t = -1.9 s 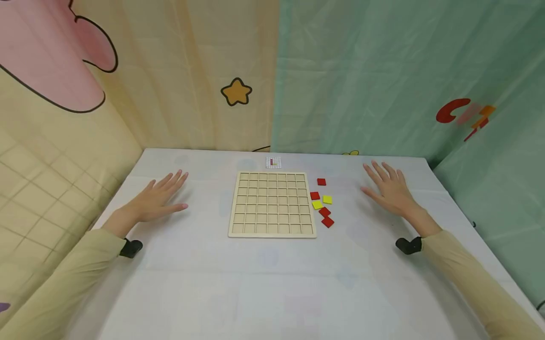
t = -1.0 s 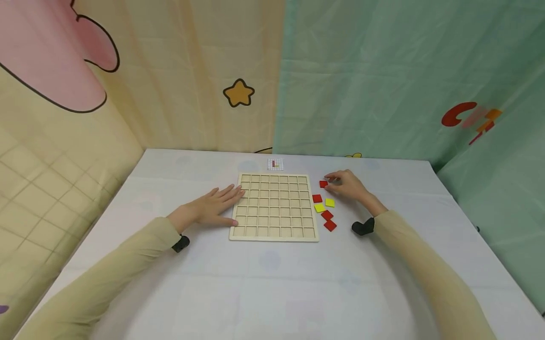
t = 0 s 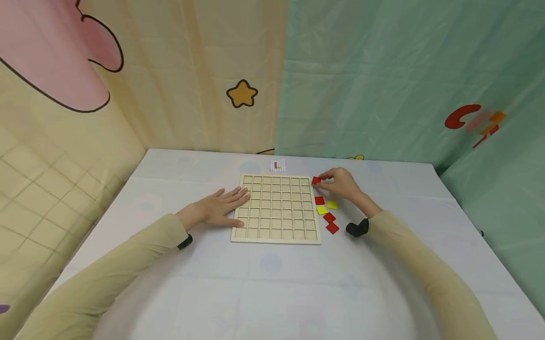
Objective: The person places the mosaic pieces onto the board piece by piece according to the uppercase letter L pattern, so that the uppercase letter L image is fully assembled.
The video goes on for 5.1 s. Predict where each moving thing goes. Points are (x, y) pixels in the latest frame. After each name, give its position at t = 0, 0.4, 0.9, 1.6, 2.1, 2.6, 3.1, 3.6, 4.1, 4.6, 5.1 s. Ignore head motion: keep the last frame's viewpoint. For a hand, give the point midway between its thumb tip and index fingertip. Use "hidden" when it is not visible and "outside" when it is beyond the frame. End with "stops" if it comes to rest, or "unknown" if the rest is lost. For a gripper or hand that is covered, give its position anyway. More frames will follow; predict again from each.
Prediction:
red square tile: (316, 180) (294, 179) (271, 185) (267, 187) stops
red square tile: (319, 200) (319, 200) (319, 200) (319, 200) (319, 200) (319, 200) (319, 200) (319, 200) (321, 198) (313, 193) (290, 187)
right hand: (318, 182) (294, 180) (270, 186) (268, 184) (295, 179) (317, 193) (323, 203) (322, 202) (324, 201) (315, 195) (292, 189)

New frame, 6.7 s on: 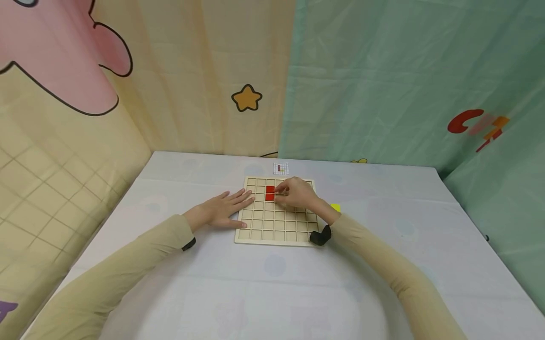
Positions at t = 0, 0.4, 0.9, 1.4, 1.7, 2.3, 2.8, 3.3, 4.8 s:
red square tile: (333, 220) (333, 220) (333, 220) (333, 220) (333, 220) (333, 221) (333, 221) (329, 212) (272, 204)
right hand: (272, 196) (288, 195) (314, 200) (332, 214) (334, 219) (336, 222) (336, 223) (331, 215) (273, 205)

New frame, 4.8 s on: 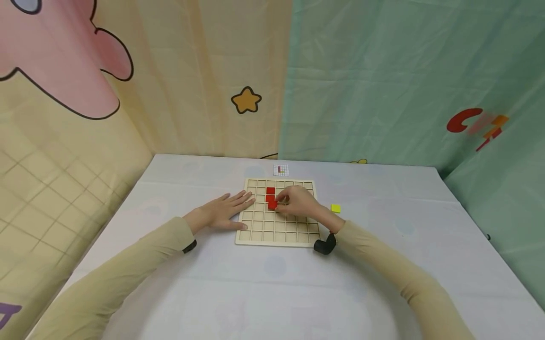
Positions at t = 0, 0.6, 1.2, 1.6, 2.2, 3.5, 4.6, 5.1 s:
red square tile: (336, 231) (336, 231) (336, 231) (336, 231) (336, 231) (336, 232) (332, 227) (317, 214)
right hand: (274, 206) (271, 207) (271, 207) (275, 205) (307, 202) (337, 233) (334, 229) (317, 217)

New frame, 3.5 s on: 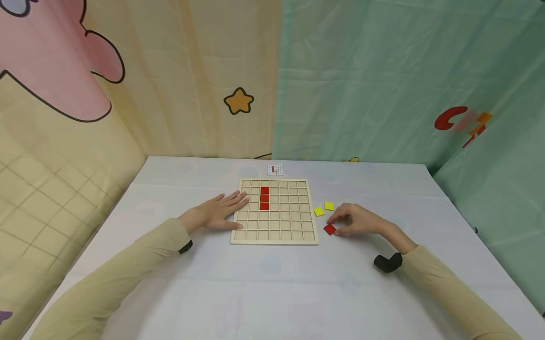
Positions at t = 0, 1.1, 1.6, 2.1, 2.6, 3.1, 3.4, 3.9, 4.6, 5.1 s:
red square tile: (330, 230) (325, 224) (310, 212) (286, 207) (270, 210) (263, 213) stops
right hand: (330, 230) (327, 226) (311, 215) (287, 210) (270, 212) (263, 215) (264, 216) (263, 215) (288, 205) (315, 210)

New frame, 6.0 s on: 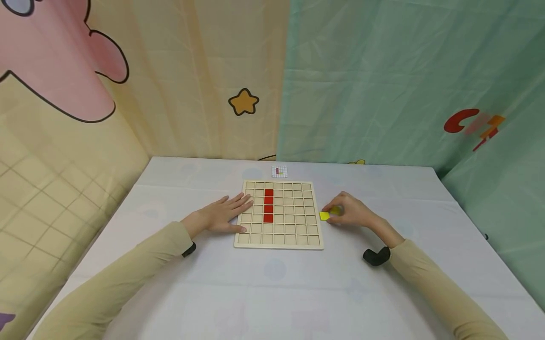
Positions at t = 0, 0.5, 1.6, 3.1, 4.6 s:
yellow square tile: (324, 215) (325, 216) (304, 210) (278, 218) (279, 218)
right hand: (325, 218) (325, 218) (304, 212) (278, 219) (337, 211)

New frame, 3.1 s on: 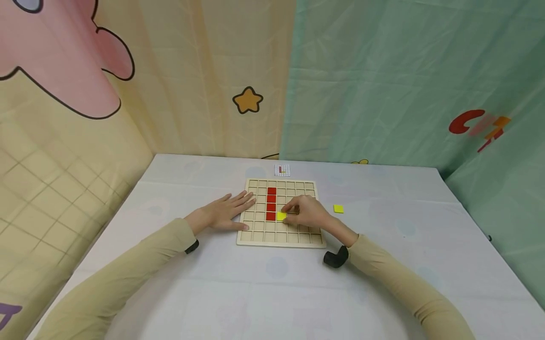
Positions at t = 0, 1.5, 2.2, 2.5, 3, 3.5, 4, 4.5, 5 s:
yellow square tile: (338, 209) (338, 209) (339, 208) (339, 208) (339, 210) (328, 211) (308, 212) (295, 214) hidden
right hand: (281, 217) (339, 210) (339, 210) (339, 211) (339, 212) (328, 214) (308, 215) (293, 216) unknown

